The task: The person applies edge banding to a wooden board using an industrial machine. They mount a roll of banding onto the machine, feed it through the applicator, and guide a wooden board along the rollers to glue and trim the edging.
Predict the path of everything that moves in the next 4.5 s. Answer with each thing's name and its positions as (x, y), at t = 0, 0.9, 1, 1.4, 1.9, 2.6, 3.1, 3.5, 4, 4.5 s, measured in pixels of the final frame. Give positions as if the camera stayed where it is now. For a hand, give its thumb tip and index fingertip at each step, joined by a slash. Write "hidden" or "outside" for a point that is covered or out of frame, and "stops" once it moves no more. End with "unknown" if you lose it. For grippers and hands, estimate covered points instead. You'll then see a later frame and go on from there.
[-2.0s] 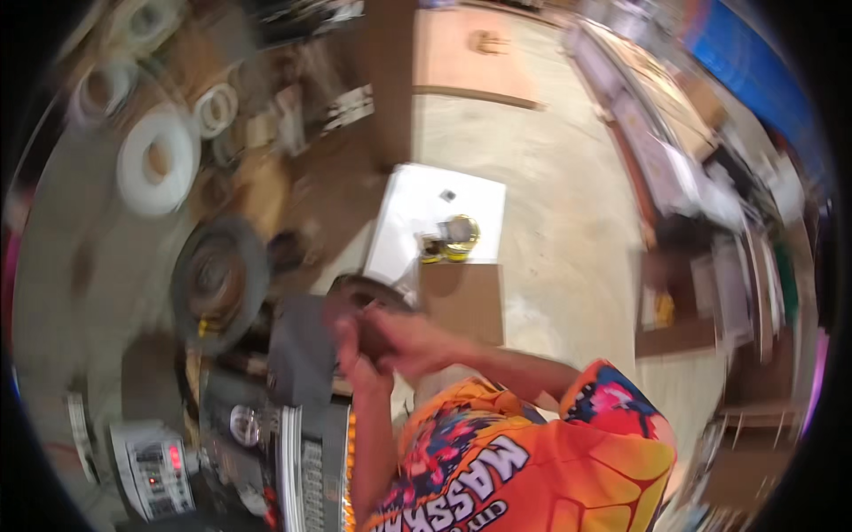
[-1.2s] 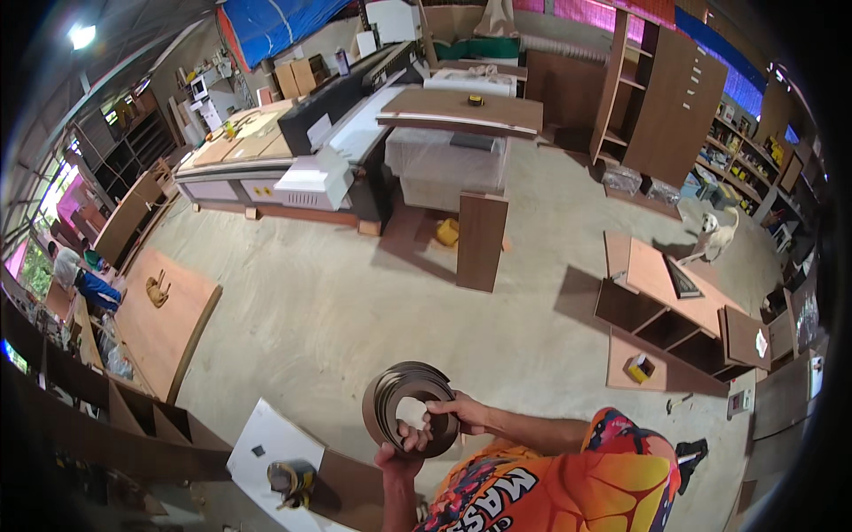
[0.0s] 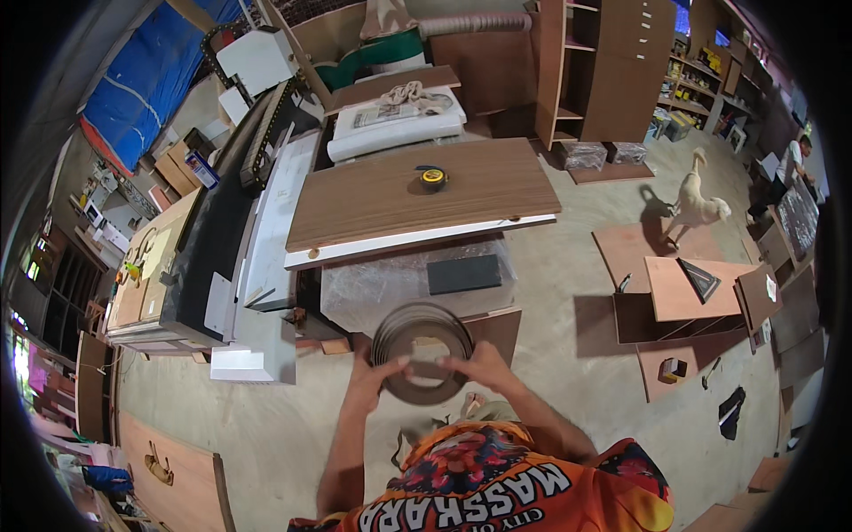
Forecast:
loose coil of dark brown edge banding: (422, 352) (388, 216) (373, 208) hidden hidden hidden hidden hidden hidden hidden
left hand: (402, 357)/(392, 343) (379, 204)/(376, 184) (374, 183)/(364, 160) (627, 448)/(644, 440) outside unknown
right hand: (441, 362)/(460, 360) (418, 287)/(436, 268) (439, 310)/(458, 279) unknown

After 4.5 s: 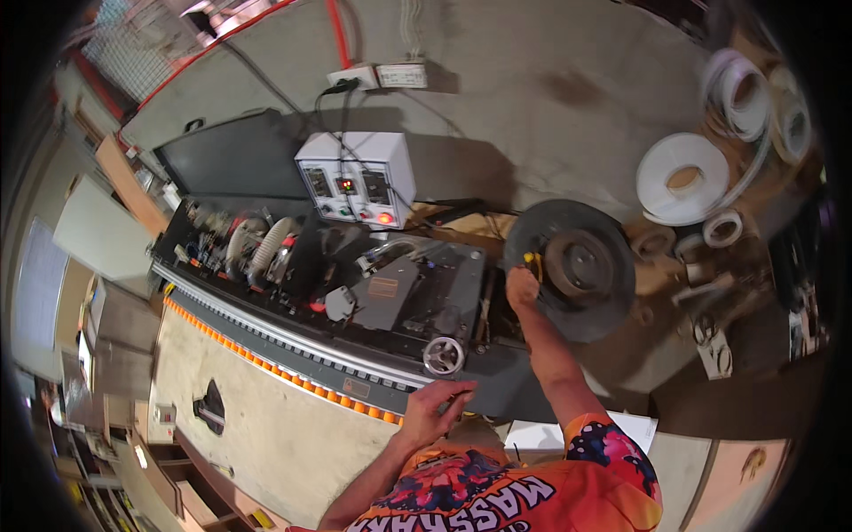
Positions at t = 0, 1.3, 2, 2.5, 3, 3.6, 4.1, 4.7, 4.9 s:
yellow and black hand tool: (532, 262) (538, 160) (601, 167) outside hidden hidden hidden outside outside
left hand: (465, 394)/(469, 382) (409, 345)/(405, 345) (403, 342)/(399, 343) (404, 346)/(400, 348) (401, 346)/(399, 347) (393, 346)/(390, 349) (379, 327)/(377, 329) (556, 366)/(558, 349) (533, 370)/(530, 356)
right hand: (512, 275)/(517, 275) (555, 161)/(566, 177) (594, 183)/(592, 187) (552, 20)/(554, 15) outside (530, 265)/(536, 256) (540, 327)/(550, 319) (541, 278)/(554, 262) (537, 264)/(549, 251)

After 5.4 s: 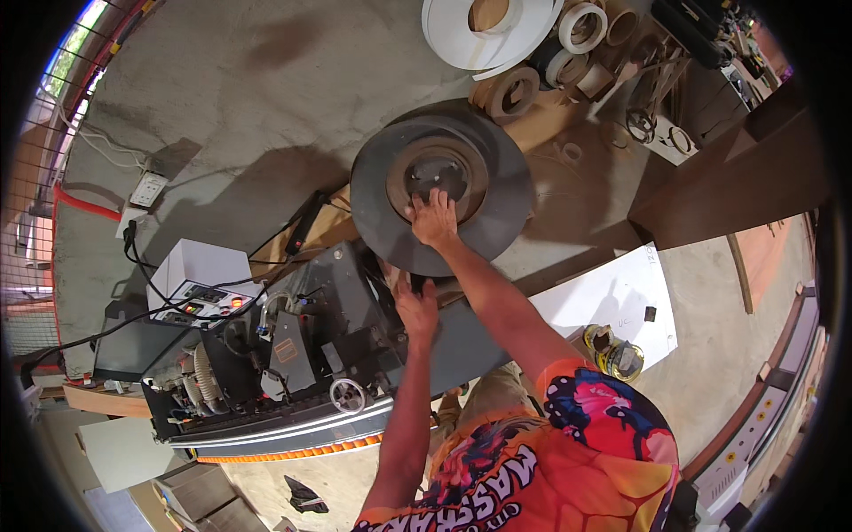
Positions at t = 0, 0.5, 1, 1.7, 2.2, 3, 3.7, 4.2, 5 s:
flat roll of brown edge banding: (438, 178) (439, 180) (435, 186) (433, 186) (421, 197) (422, 212) (444, 208) (439, 183) (403, 196)
left hand: (428, 283)/(404, 272) (427, 218)/(409, 196) (433, 215)/(406, 192) (474, 211)/(453, 155) (373, 169)/(380, 172) (489, 294)/(495, 281) (464, 189)/(405, 166) (409, 169)/(391, 157) (322, 262)/(314, 254)
right hand: (410, 214)/(416, 192) (438, 235)/(438, 204) (482, 167)/(486, 158) (492, 245)/(496, 221) (448, 241)/(455, 222) (534, 238)/(510, 216) (550, 125)/(546, 112) (487, 108)/(483, 100) (353, 188)/(338, 176)

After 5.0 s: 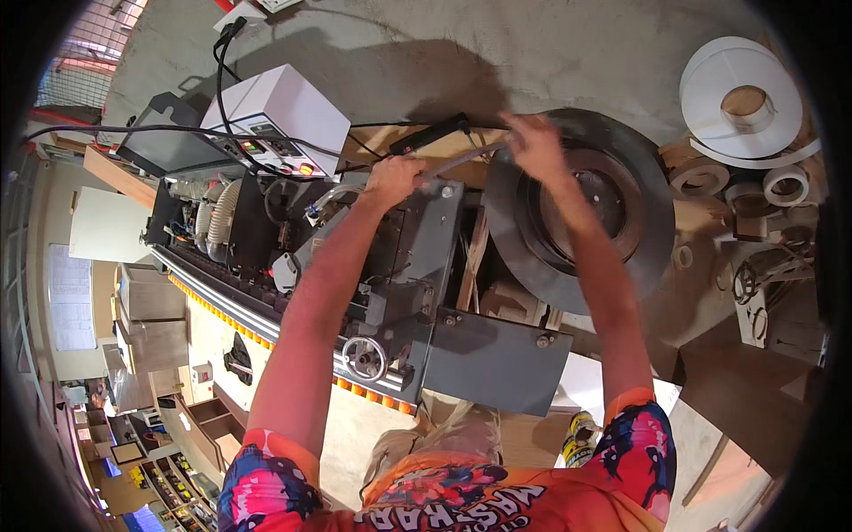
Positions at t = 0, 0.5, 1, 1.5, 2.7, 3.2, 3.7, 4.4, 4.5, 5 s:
flat roll of brown edge banding: (590, 205) (600, 205) (607, 206) (605, 205) (599, 205) (602, 205) (595, 207) (594, 200) (596, 204) (594, 196)
left hand: (429, 183)/(425, 169) (429, 202)/(430, 183) (418, 204)/(422, 187) (417, 202)/(418, 189) (399, 262)/(396, 261) (380, 256)/(412, 264) (390, 256)/(402, 253) (389, 263)/(399, 259) (389, 267)/(397, 263) (310, 341)/(319, 338)
right hand: (513, 138)/(509, 115) (457, 182)/(448, 170) (464, 185)/(454, 172) (460, 184)/(450, 171) (403, 217)/(396, 206) (408, 211)/(401, 209) (420, 206)/(410, 201) (404, 208)/(398, 206) (407, 206)/(398, 205) (544, 274)/(546, 263)

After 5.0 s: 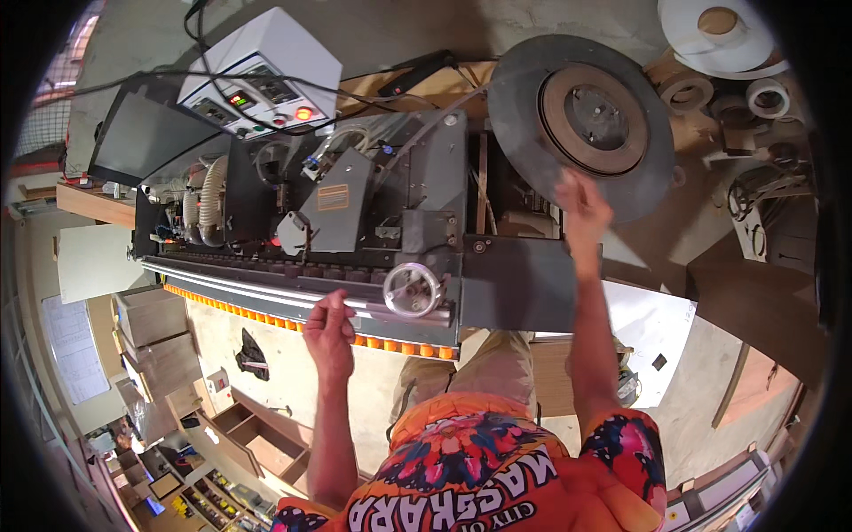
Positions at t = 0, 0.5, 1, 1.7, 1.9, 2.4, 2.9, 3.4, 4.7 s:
square brown wooden board: (552, 376) (552, 376) (552, 376) (555, 382) (553, 391) (563, 467) outside outside outside
left hand: (336, 299)/(345, 295) (417, 376)/(423, 364) (484, 384)/(495, 369) (546, 355)/(554, 332) (539, 364)/(545, 342) (537, 433)/(544, 412) outside (526, 445)/(538, 419) outside
right hand: (567, 184)/(565, 173) (511, 387)/(526, 384) (502, 425)/(505, 428) (536, 405)/(534, 410) (533, 417)/(531, 419) (553, 495)/(562, 485) outside outside outside

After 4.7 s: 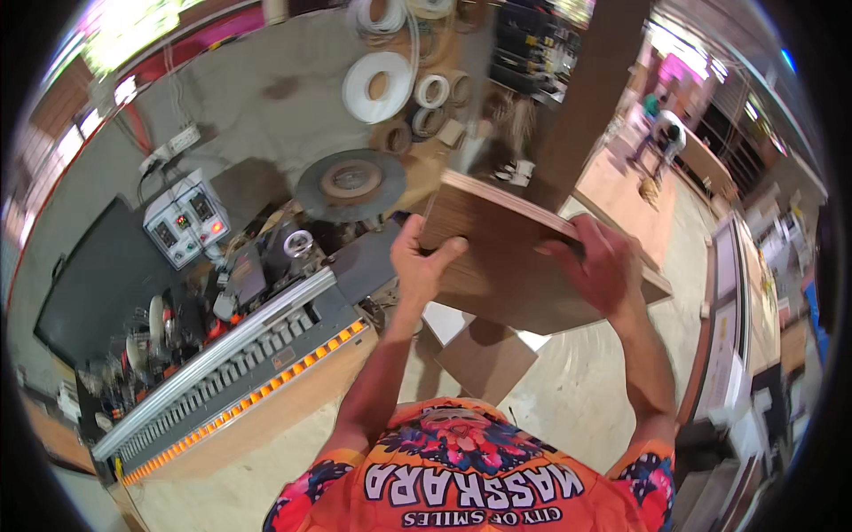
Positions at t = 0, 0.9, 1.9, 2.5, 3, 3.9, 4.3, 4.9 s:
square brown wooden board: (532, 259) (514, 290) (478, 282) (482, 283) (480, 241) (472, 247) (448, 298) (405, 305)
left hand: (457, 237)/(441, 228) (422, 295)/(398, 289) (430, 302)/(454, 302) (422, 293)/(446, 295) (387, 247)/(409, 258) (389, 325)/(392, 317) (389, 353)/(381, 360) (389, 363)/(379, 378)
right hand: (540, 248)/(572, 234) (528, 265)/(548, 270) (510, 249)/(513, 258) (523, 244)/(528, 251) (560, 203)/(593, 130) (563, 257)/(570, 249) (502, 270)/(505, 281) (447, 254)/(453, 274)

